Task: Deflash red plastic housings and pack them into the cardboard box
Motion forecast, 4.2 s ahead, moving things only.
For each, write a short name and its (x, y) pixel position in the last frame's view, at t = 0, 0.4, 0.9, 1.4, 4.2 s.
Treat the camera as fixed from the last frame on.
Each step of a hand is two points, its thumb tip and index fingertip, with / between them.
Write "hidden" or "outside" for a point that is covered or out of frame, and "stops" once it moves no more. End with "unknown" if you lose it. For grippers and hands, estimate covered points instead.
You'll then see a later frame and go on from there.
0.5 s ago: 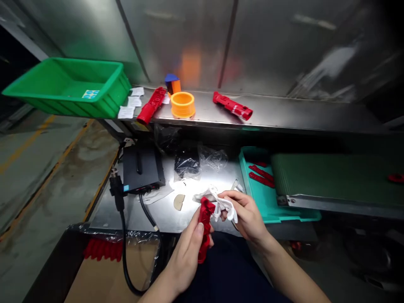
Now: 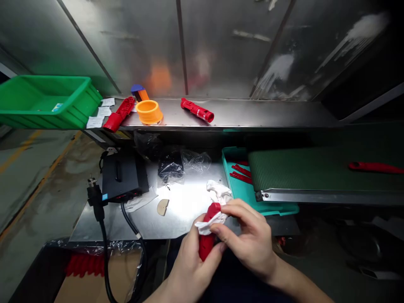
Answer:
red plastic housing: (208, 233) (210, 236) (212, 239) (207, 232) (239, 301)
white cloth: (217, 206) (227, 199) (214, 215) (226, 208) (251, 257)
right hand: (214, 224)/(216, 211) (237, 202)/(236, 190) (218, 215)/(216, 214) (233, 202)/(228, 196) (246, 259)/(235, 266)

